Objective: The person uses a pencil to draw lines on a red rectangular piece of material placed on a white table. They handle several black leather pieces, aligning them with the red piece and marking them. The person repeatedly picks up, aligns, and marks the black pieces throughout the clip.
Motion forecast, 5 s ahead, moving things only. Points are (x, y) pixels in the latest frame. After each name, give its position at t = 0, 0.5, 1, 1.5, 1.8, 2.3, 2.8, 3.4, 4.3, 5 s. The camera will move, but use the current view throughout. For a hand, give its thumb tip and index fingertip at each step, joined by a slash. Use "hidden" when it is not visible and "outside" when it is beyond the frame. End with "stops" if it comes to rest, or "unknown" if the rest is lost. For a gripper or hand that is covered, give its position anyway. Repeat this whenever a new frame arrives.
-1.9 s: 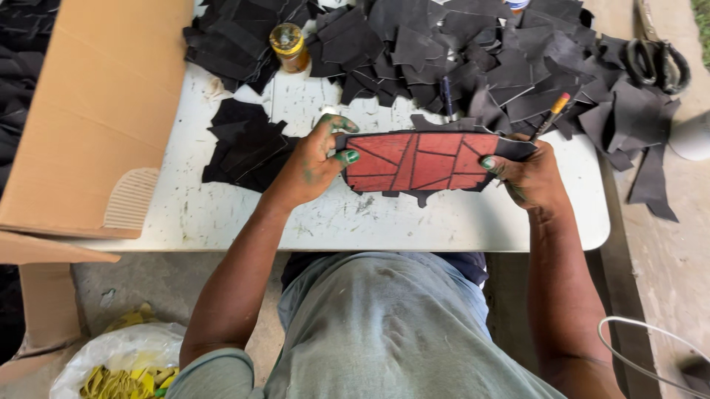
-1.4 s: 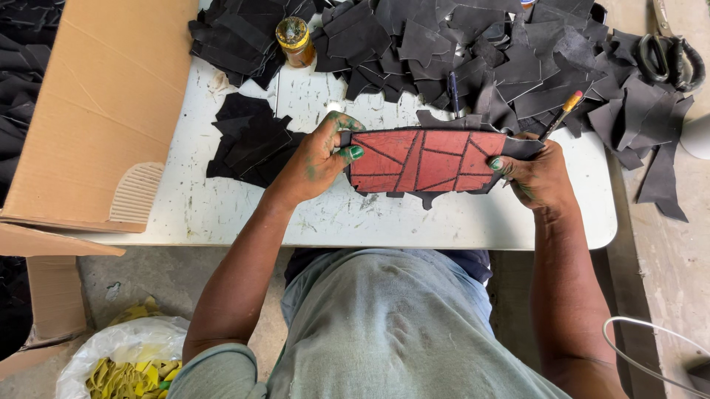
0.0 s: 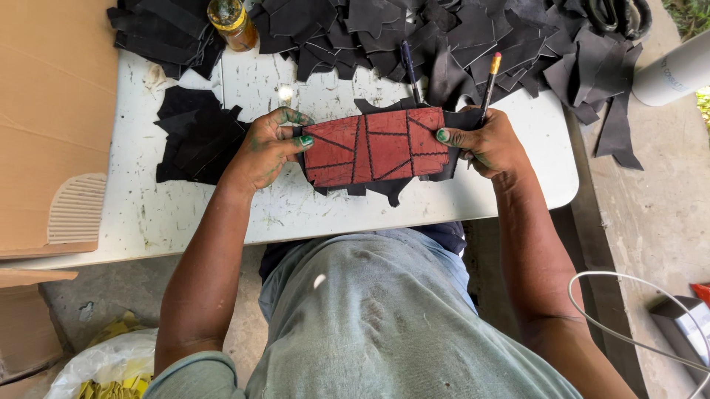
red template with black lines: (375, 147) (364, 161) (359, 170) (363, 171) (361, 171) (361, 169) (357, 171) (353, 168) stops
black leather piece: (386, 146) (375, 158) (367, 170) (369, 171) (367, 171) (369, 170) (361, 170) stops
black pencil with eraser: (487, 98) (482, 125) (435, 134) (431, 142) (428, 143) (422, 144) (559, 140) (504, 106) (410, 144) (413, 136)
left hand: (309, 142)/(307, 124) (297, 161)/(292, 144) (305, 167)/(301, 154) (307, 171)/(300, 155) (303, 171)/(299, 148) (355, 200)/(350, 169) (349, 200)/(372, 172) (362, 194)/(379, 164) (368, 173)/(387, 155) (363, 184)/(382, 159)
right hand: (440, 135)/(448, 129) (433, 156)/(445, 149) (418, 164)/(437, 138) (417, 165)/(429, 143) (410, 165)/(425, 141) (411, 167)/(423, 141) (497, 142)/(505, 130) (451, 141)/(445, 123) (415, 151)/(413, 138) (413, 151)/(406, 139)

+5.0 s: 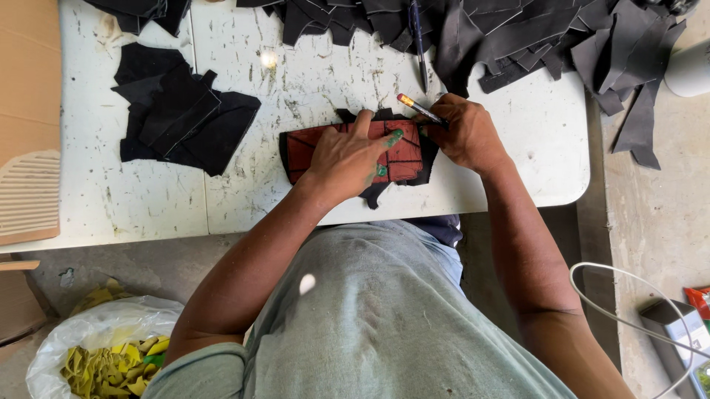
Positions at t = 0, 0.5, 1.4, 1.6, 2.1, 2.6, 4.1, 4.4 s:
black pencil with eraser: (427, 114) (414, 65) (281, 108) (284, 117) (282, 89) (321, 80) (320, 71) (298, 77)
left hand: (368, 167)/(390, 139) (386, 181)/(384, 143) (391, 177)/(380, 158) (391, 177)/(379, 159) (390, 178)/(381, 159) (389, 182)/(388, 138) (387, 187)/(394, 146) (390, 184)/(394, 144)
right hand: (427, 131)/(420, 118) (387, 78)/(381, 100) (285, 149)/(294, 141) (284, 145)/(289, 135) (287, 129)/(285, 115) (317, 115)/(316, 108) (313, 112)/(312, 105) (293, 116)/(293, 111)

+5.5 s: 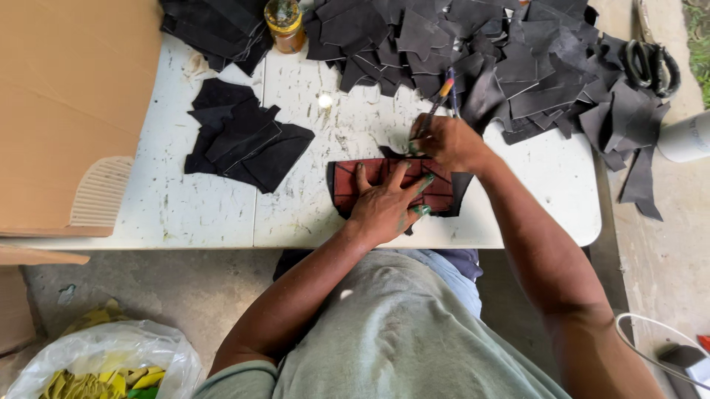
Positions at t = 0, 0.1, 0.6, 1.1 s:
black pencil with eraser: (432, 113) (444, 119) (402, 113) (394, 118)
right hand: (417, 147)/(417, 142) (422, 149)/(419, 142) (389, 144)/(390, 139) (387, 148)/(386, 144)

